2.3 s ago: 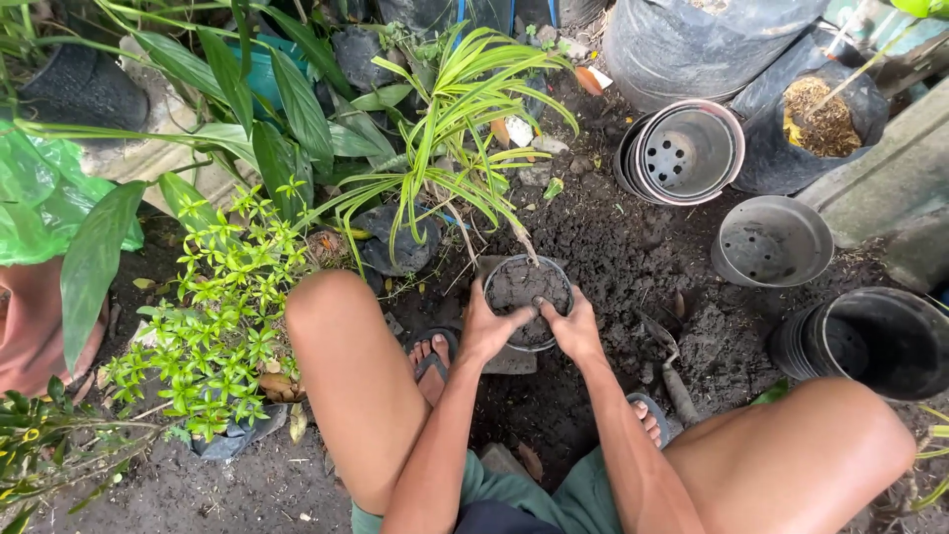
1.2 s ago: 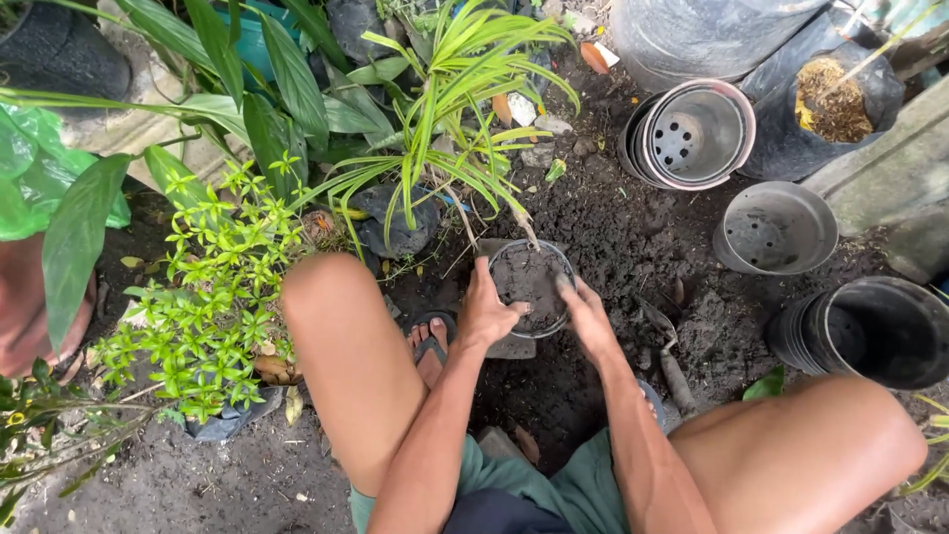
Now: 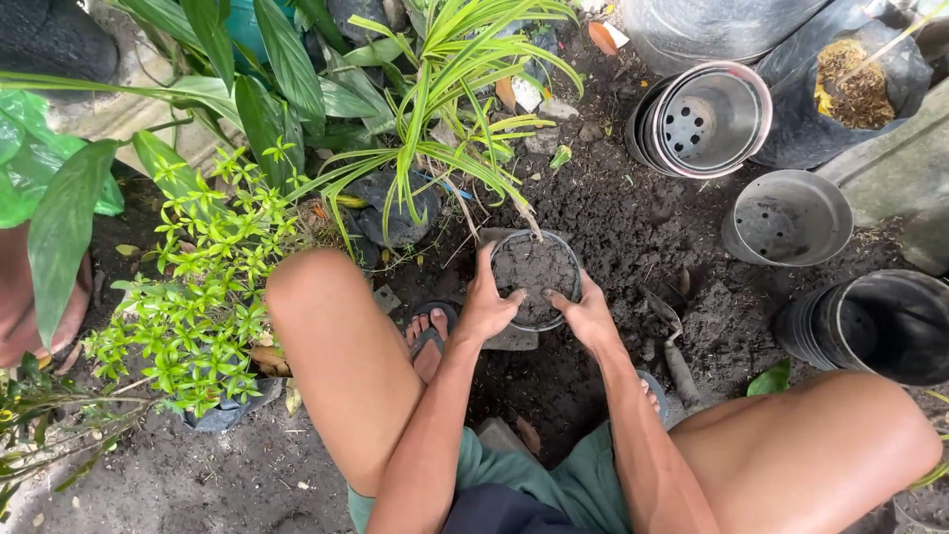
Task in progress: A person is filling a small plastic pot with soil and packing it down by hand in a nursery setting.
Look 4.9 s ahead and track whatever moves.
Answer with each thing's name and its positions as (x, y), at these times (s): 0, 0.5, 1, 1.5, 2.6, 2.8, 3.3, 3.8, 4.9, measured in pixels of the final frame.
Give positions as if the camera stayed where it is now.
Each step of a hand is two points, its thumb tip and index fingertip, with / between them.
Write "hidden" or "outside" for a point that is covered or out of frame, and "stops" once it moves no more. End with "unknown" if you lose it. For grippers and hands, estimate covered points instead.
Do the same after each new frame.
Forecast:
left hand: (522, 289)/(496, 241) (510, 286)/(499, 244) (513, 285)/(501, 244) (513, 285)/(496, 244) (512, 305)/(490, 247) (518, 304)/(492, 248) (518, 306)/(494, 251) (520, 287)/(504, 248) (513, 246)/(509, 241)
right hand: (546, 291)/(574, 263) (529, 289)/(559, 263) (534, 285)/(564, 264) (533, 286)/(565, 264) (541, 302)/(561, 272) (537, 308)/(576, 267) (557, 297)/(569, 277) (575, 273)/(567, 268) (555, 253)/(549, 252)

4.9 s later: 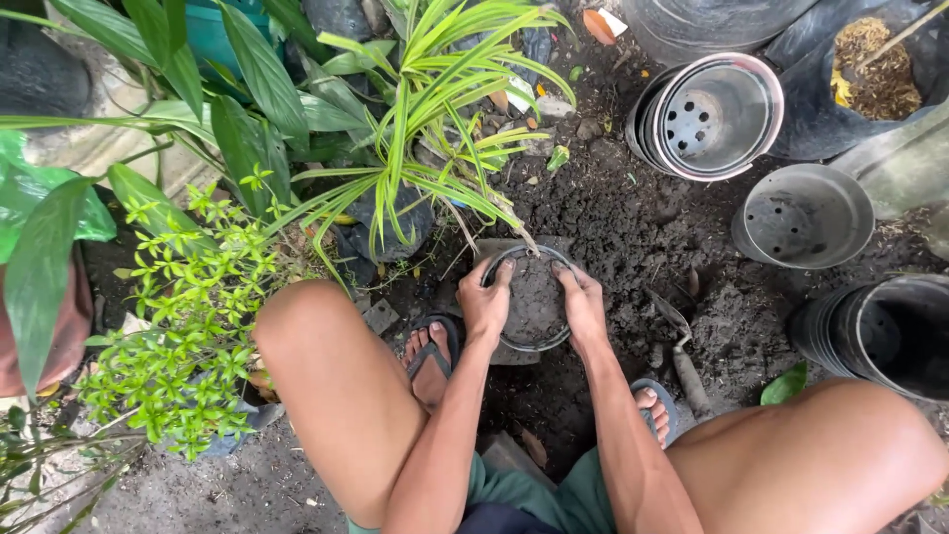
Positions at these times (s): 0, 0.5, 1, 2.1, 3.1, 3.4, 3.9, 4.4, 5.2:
left hand: (508, 262)/(504, 256) (522, 273)/(508, 255) (534, 268)/(515, 256) (493, 274)/(492, 267) (511, 269)/(497, 258) (510, 271)/(499, 263) (511, 271)/(499, 261) (512, 271)/(497, 261) (508, 263)/(499, 252)
right hand: (552, 267)/(546, 265) (540, 274)/(542, 261) (537, 288)/(542, 262) (548, 331)/(571, 297) (643, 307)/(639, 305) (594, 301)/(611, 299) (602, 260)/(626, 242) (591, 262)/(606, 256) (602, 291)/(615, 266)

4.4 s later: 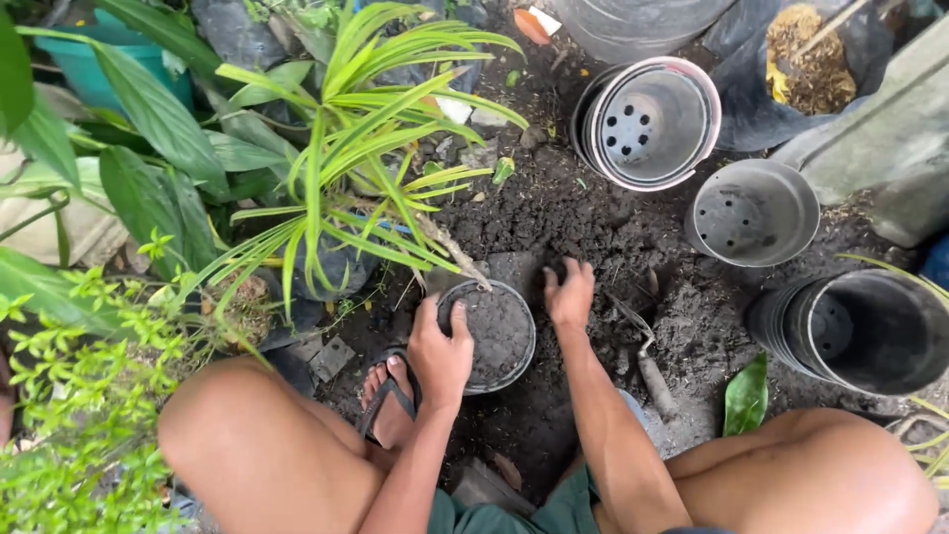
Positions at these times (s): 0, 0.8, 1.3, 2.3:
left hand: (459, 302)/(443, 291) (454, 295)/(445, 282) (488, 357)/(408, 316) (483, 355)/(427, 328)
right hand: (549, 269)/(563, 261) (549, 324)/(560, 294) (510, 342)/(560, 301) (503, 343)/(542, 325)

